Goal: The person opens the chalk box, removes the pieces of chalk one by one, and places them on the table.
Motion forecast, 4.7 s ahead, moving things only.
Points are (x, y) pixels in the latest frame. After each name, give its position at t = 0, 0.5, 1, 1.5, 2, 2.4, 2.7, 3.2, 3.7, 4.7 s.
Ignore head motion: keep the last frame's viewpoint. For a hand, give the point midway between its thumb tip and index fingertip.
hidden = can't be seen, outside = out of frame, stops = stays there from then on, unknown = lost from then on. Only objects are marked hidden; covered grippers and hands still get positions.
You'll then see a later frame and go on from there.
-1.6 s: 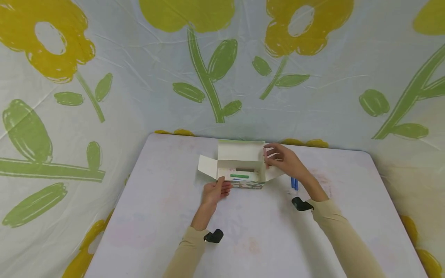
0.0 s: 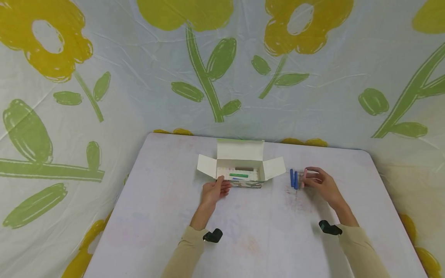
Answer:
green chalk stick: (239, 175) (239, 175) (239, 175) (239, 175) (239, 175) (239, 175) (239, 175) (239, 175) (236, 178) (249, 169)
right hand: (313, 173) (309, 176) (310, 167) (301, 157) (284, 153) (267, 158) (258, 163) (246, 172) (245, 177) (254, 168)

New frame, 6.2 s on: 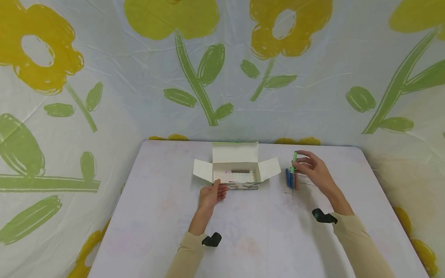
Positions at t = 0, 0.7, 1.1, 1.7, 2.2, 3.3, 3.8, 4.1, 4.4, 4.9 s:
green chalk stick: (293, 162) (302, 180) stops
right hand: (303, 159) (311, 174) (310, 177) (310, 169) (304, 159) (258, 158) (245, 169) (240, 175) (240, 179) (239, 181)

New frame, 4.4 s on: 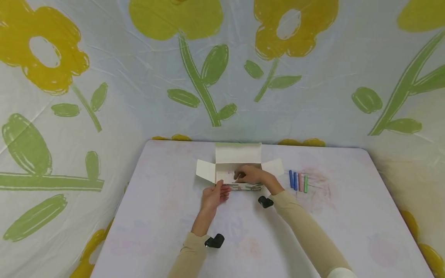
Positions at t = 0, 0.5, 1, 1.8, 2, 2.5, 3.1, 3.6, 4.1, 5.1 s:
magenta chalk stick: hidden hidden (237, 176) (258, 166) (264, 162) (281, 160) (300, 167) (311, 176) (310, 184) (309, 184)
right hand: (243, 180) (242, 182) (243, 177) (263, 158) (271, 156) (291, 152) (310, 160) (320, 171) (320, 177) (313, 162)

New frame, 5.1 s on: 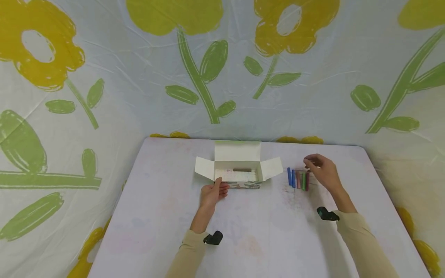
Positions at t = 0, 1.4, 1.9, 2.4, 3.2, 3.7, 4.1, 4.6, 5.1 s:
light blue chalk stick: hidden hidden hidden hidden (247, 169) (266, 160) (285, 156) (306, 165) (316, 175)
right hand: (312, 160) (254, 164) (244, 175) (244, 179) (249, 166) (271, 154) (293, 150) (315, 159) (325, 171)

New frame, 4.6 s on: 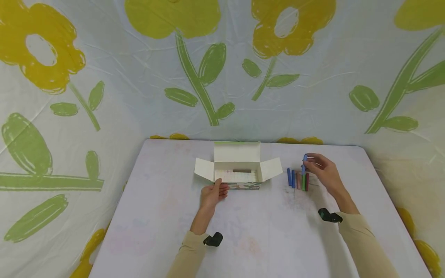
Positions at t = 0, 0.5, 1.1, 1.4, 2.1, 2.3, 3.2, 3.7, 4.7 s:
light blue chalk stick: (304, 165) (313, 176) (311, 183) stops
right hand: (314, 160) (324, 171) (320, 175) (317, 169) (296, 156) (289, 153) (252, 162) (243, 175) (240, 181)

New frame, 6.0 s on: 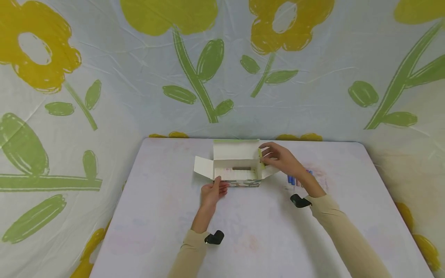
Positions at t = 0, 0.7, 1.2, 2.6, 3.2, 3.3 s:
yellow chalk stick: (261, 159) (290, 152) (307, 163) (317, 180) stops
right hand: (268, 154) (300, 149) (317, 159) (325, 173) (311, 157) (308, 154)

